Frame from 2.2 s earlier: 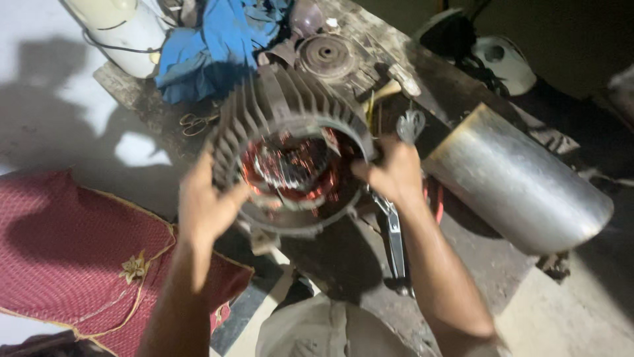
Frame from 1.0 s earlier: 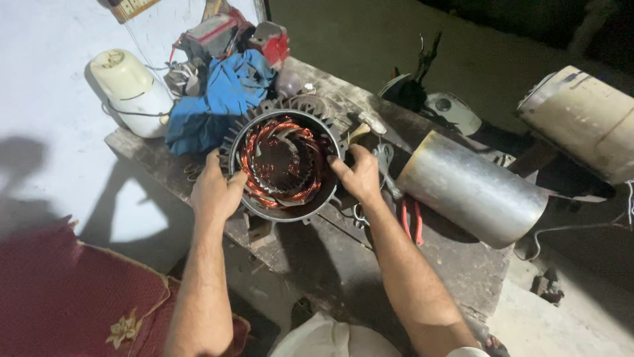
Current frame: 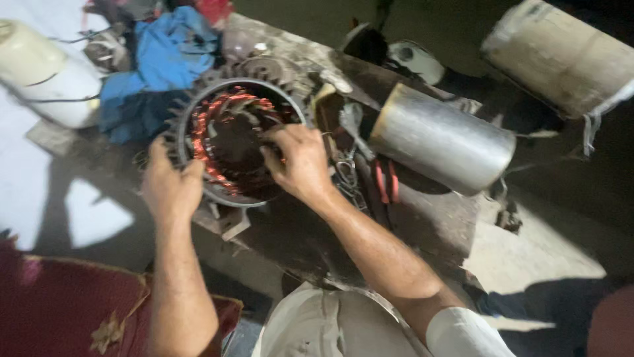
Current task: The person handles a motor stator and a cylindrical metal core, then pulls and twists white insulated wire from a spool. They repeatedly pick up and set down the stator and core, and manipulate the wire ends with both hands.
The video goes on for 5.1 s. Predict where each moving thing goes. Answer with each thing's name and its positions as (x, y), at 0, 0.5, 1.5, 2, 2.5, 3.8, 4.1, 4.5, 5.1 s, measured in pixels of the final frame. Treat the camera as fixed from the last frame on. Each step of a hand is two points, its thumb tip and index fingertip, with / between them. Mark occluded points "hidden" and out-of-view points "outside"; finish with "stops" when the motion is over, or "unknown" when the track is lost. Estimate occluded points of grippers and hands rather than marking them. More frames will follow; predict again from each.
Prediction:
finned motor stator with copper windings: (241, 137) (244, 142) (245, 143) (239, 142) (240, 144) (241, 184) (236, 196) (232, 167) (220, 136)
left hand: (195, 164)/(163, 137) (200, 168)/(164, 144) (198, 168)/(164, 143) (193, 171)/(160, 145) (198, 170)/(164, 145) (218, 244)/(184, 219) (204, 254)/(175, 225) (182, 194)/(171, 162) (139, 167)/(143, 127)
right hand: (266, 153)/(266, 139) (230, 131)/(226, 123) (307, 161)/(306, 154) (234, 166)/(218, 148) (249, 173)/(229, 138) (302, 218)/(312, 179) (290, 251)/(309, 204) (248, 250)/(283, 206) (280, 122)/(299, 114)

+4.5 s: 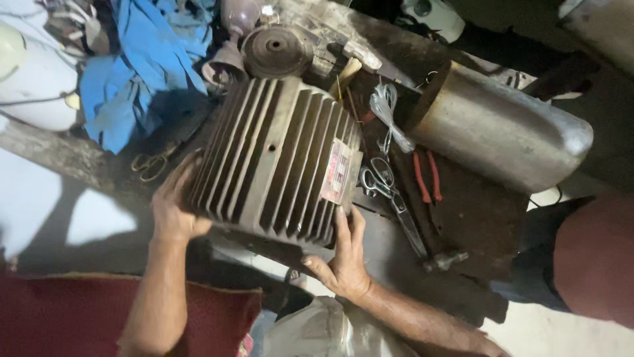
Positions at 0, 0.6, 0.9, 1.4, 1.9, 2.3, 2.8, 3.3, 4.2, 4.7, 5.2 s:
finned motor stator with copper windings: (275, 162) (258, 124) (259, 126) (257, 138) (260, 157) (234, 183) (226, 175) (230, 171) (273, 155) (264, 159) (268, 158)
left hand: (217, 194)/(201, 157) (167, 168)/(165, 118) (213, 137)/(207, 111) (233, 143)/(221, 137) (203, 144)/(206, 129) (183, 141)/(172, 110) (175, 207)/(134, 188) (159, 201)/(168, 203) (184, 131)/(178, 128) (282, 255)/(215, 211) (276, 248)/(216, 218)
right hand: (305, 259)/(340, 208) (329, 104)/(346, 91) (324, 88)/(340, 75) (304, 69)/(290, 82) (315, 102)/(310, 102) (301, 198)/(325, 176) (308, 104)/(307, 91) (278, 100)/(269, 96) (363, 160)/(354, 134) (349, 150)/(341, 129) (361, 168)/(345, 137)

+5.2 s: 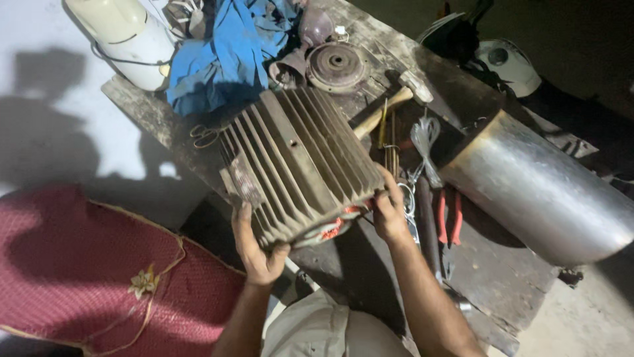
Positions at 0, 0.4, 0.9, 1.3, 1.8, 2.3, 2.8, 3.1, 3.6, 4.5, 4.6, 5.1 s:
finned motor stator with copper windings: (300, 167) (298, 174) (298, 149) (300, 130) (298, 123) (301, 123) (299, 125) (299, 127) (304, 125) stops
left hand: (287, 245)/(244, 206) (287, 251)/(243, 204) (259, 166)/(227, 143) (239, 120)/(230, 115) (219, 110)/(229, 109) (222, 111)/(226, 110) (221, 110)/(223, 108) (219, 108)/(222, 106) (225, 107)/(227, 104) (228, 110)/(229, 102) (228, 110)/(230, 103) (232, 110)/(234, 105)
right hand: (381, 196)/(374, 166) (385, 201)/(373, 179) (371, 115)/(362, 120) (363, 97)/(361, 93) (369, 103)/(365, 100) (373, 105)/(368, 101) (371, 104)/(368, 100) (370, 102)/(365, 98) (373, 105)/(372, 100) (372, 102)/(361, 101) stops

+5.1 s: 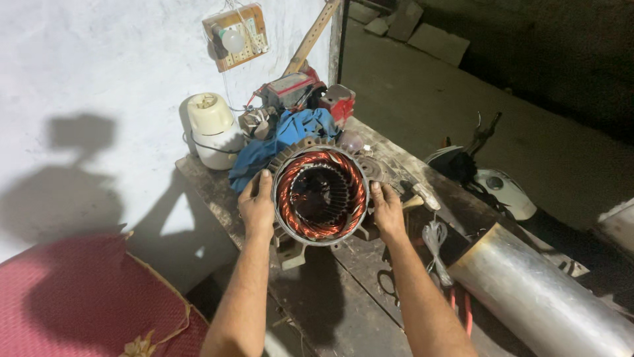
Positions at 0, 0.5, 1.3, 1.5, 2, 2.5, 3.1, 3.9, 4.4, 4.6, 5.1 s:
finned motor stator with copper windings: (319, 193) (313, 191) (316, 189) (317, 189) (320, 191) (323, 192) (324, 195) (318, 195) (319, 195) (319, 199) (316, 220)
left hand: (266, 173)/(268, 171) (264, 172)/(266, 170) (265, 172)/(266, 170) (264, 172)/(265, 170) (268, 174)/(268, 170) (266, 177)/(265, 173) (268, 177)/(267, 174) (262, 179)/(262, 175) (261, 182)/(260, 176) (261, 187)/(260, 180) (273, 232)/(266, 218)
right hand: (374, 184)/(369, 183) (373, 181)/(369, 183) (377, 183)/(368, 183) (376, 183)/(369, 182) (379, 184)/(371, 180) (377, 184)/(370, 185) (377, 185)/(369, 187) (374, 186)/(367, 186) (373, 187)/(366, 187) (373, 191)/(366, 191) (381, 230)/(375, 220)

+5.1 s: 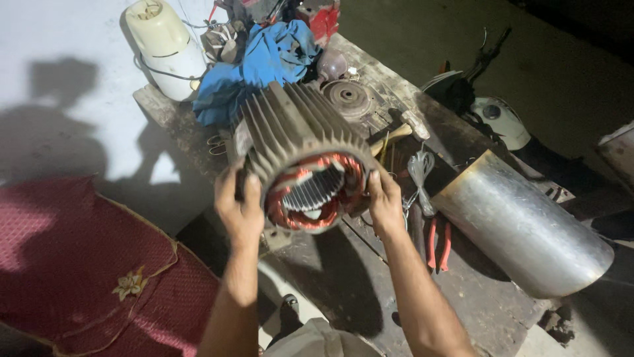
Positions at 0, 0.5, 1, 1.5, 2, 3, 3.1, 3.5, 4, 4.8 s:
finned motor stator with copper windings: (302, 159) (299, 165) (308, 140) (302, 155) (377, 160) stops
beige cylindrical core with white wire windings: (619, 154) (619, 154) (619, 154) (619, 154) (619, 154) (619, 154) (619, 154) outside outside outside
left hand: (252, 178)/(243, 162) (258, 212)/(246, 183) (274, 177)/(264, 154) (263, 207)/(245, 195) (380, 301)/(351, 291) outside outside outside outside outside
right hand: (373, 172)/(366, 160) (367, 205)/(368, 189) (372, 181)/(369, 174) (508, 330)/(514, 335) outside outside outside outside outside outside

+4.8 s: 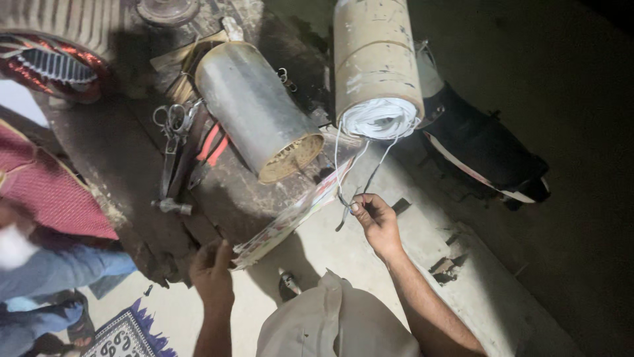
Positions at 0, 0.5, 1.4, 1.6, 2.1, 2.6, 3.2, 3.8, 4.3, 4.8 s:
beige cylindrical core with white wire windings: (377, 64) (377, 64) (377, 64) (377, 64) (377, 64) (374, 57) (361, 60) (358, 62) (370, 62) (376, 63)
left hand: (227, 243)/(227, 241) (178, 221)/(168, 219) (253, 178)/(250, 172) (310, 202)/(314, 185) (323, 179)/(317, 179) (376, 133)/(351, 62) (332, 97)/(346, 44) (333, 95)/(336, 45) (394, 163)/(365, 102) (352, 134)/(351, 123)
right hand: (353, 207)/(354, 202) (332, 205)/(344, 192) (319, 205)/(337, 217) (315, 205)/(328, 208) (371, 291)/(400, 280) (432, 321)/(459, 312) (475, 310)/(499, 304) (417, 190)/(428, 182) (402, 135)/(447, 94) (440, 66)/(470, 42)

